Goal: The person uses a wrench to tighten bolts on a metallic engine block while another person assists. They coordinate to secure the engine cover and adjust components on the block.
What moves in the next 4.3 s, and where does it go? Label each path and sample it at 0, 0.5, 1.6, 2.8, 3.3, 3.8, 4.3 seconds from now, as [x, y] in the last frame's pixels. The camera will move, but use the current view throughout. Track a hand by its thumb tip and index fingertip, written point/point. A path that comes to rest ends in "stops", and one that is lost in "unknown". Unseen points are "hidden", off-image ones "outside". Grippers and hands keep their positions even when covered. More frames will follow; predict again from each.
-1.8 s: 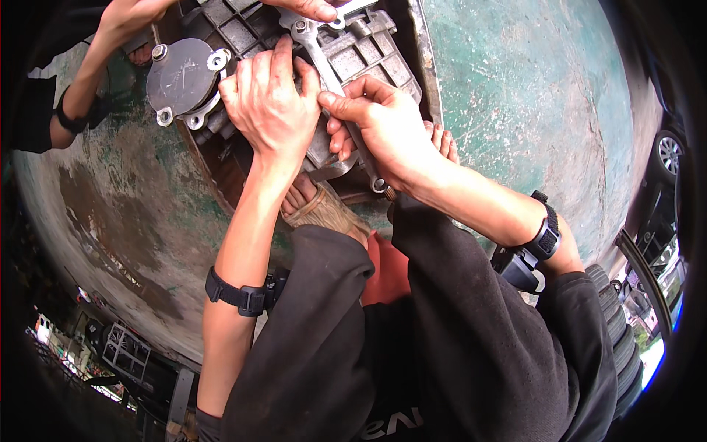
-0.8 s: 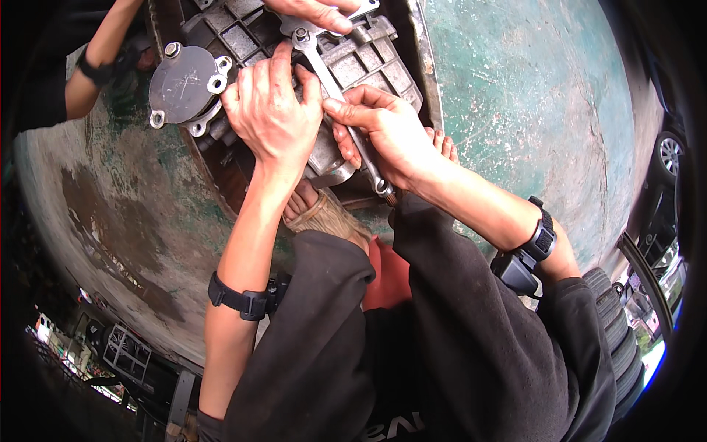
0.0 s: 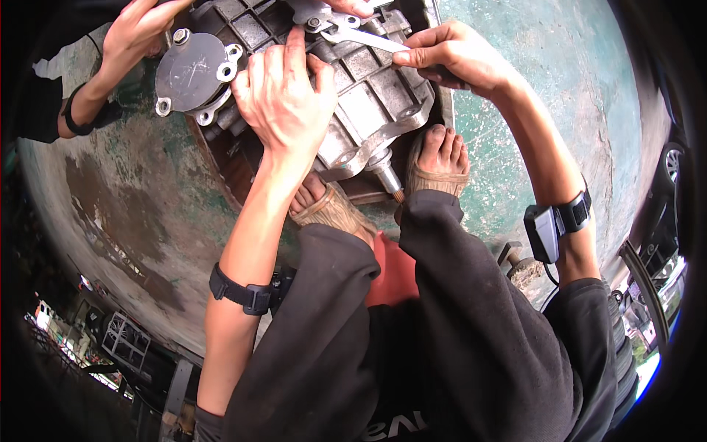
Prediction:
silver combination wrench: [400, 50] [403, 81] [435, 99] [432, 106] [434, 103] [432, 105] [426, 105]
left hand: [309, 57]/[302, 32] [320, 26]/[308, 19] [316, 27]/[315, 10] [309, 27]/[313, 10] [313, 23]/[302, 15] [313, 24]/[314, 4] [314, 23]/[287, 29]
right hand: [393, 57]/[398, 65] [392, 84]/[399, 99] [429, 91]/[427, 112] [423, 94]/[428, 116] [422, 93]/[429, 117] [422, 95]/[429, 118] [415, 99]/[425, 123]

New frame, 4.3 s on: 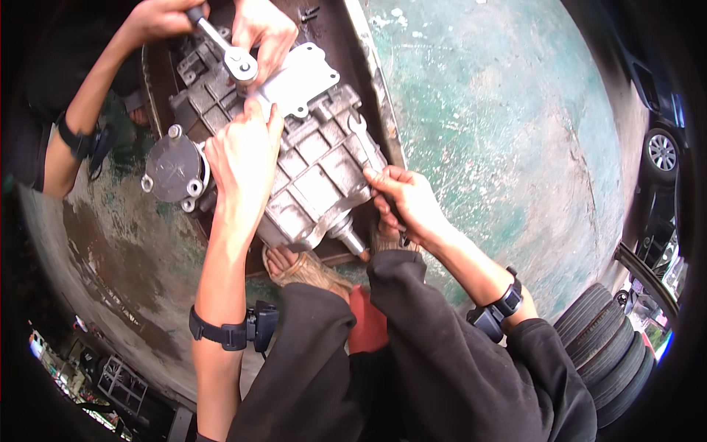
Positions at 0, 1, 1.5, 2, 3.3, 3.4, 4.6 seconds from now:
left hand: [273, 110]/[251, 116] [264, 126]/[266, 107] [275, 114]/[253, 108] [272, 107]/[253, 101] [272, 112]/[260, 100] [273, 110]/[259, 100] [270, 119]/[264, 107]

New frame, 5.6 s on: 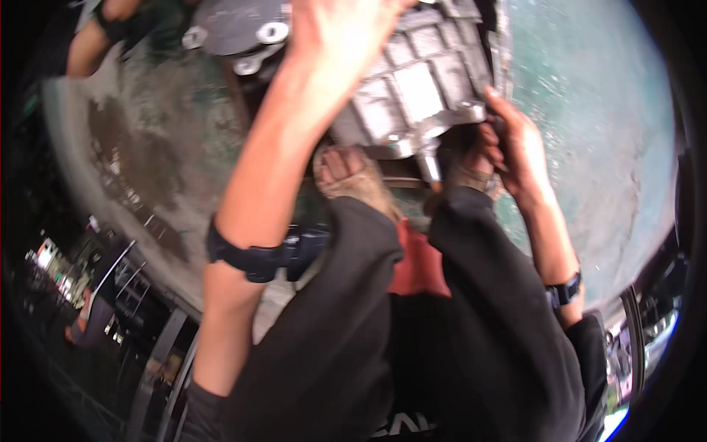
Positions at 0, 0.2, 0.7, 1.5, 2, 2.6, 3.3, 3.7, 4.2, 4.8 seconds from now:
silver combination wrench: [496, 105] [495, 104] [497, 99] [497, 74] [494, 78] [496, 73] [497, 76] [497, 75] [496, 78] [495, 80]
left hand: outside [396, 22]/[387, 14] [413, 8]/outside [411, 12]/outside outside [414, 0]/outside outside [402, 3]/outside [405, 5]/outside [409, 5]/outside
right hand: [487, 92]/[489, 117] [496, 95]/[497, 116] [500, 92]/[495, 108] [494, 72]/[501, 87] [486, 75]/[486, 78] [486, 75]/[489, 82] [488, 77]/[494, 85] [485, 78]/[497, 88] [483, 79]/[495, 90] [481, 78]/[487, 90]

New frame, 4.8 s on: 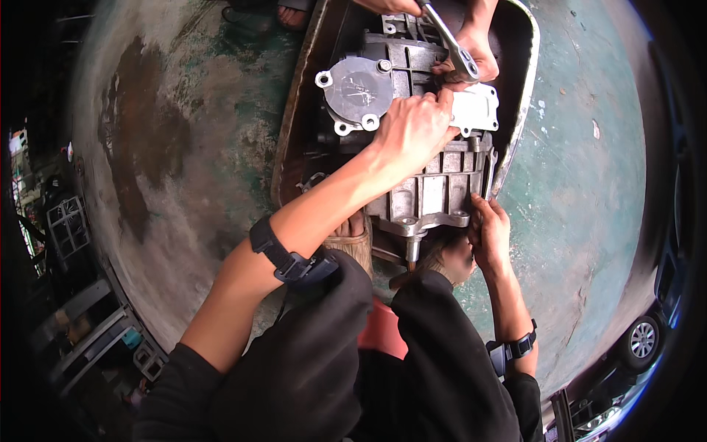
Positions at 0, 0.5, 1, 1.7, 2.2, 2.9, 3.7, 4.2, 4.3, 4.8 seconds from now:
silver combination wrench: [485, 199] [483, 201] [484, 202] [485, 203] [484, 201] [483, 202] [481, 210] [525, 161] [522, 148] [520, 192]
short hex bolt: hidden hidden hidden [450, 117] [450, 118] [460, 156] [469, 200] [507, 141] [508, 118] hidden
left hand: [453, 128]/[439, 103] [455, 125]/[438, 110] [442, 122]/[444, 113] [445, 125]/[444, 106] [450, 124]/[441, 109] [444, 122]/[442, 115] [472, 213]/[468, 192] [433, 184]/[434, 173] [432, 181]/[433, 173] [431, 174]/[431, 169]
right hand: [475, 195]/[476, 204] [475, 194]/[477, 207] [475, 194]/[478, 206] [476, 193]/[476, 206] [474, 194]/[478, 208] [473, 196]/[476, 208] [482, 200]/[473, 201] [515, 147]/[510, 146] [518, 136]/[512, 132] [522, 197]/[525, 195]

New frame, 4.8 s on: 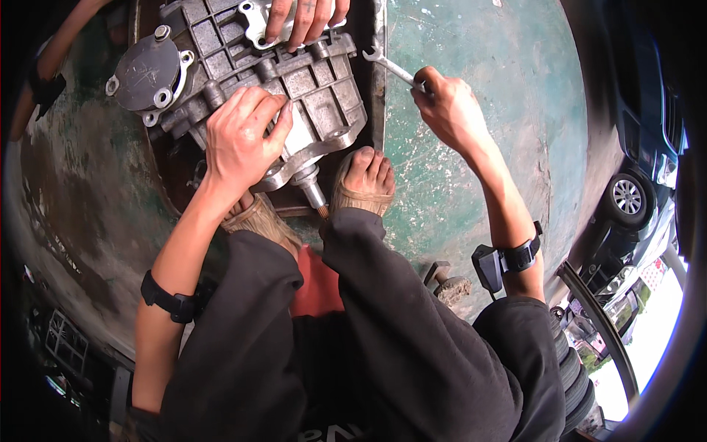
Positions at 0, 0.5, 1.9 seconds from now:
silver combination wrench: [414, 82] [419, 49] [418, 39]
right hand: [418, 86]/[423, 84] [427, 53]/[412, 47] [426, 44]/[407, 36]

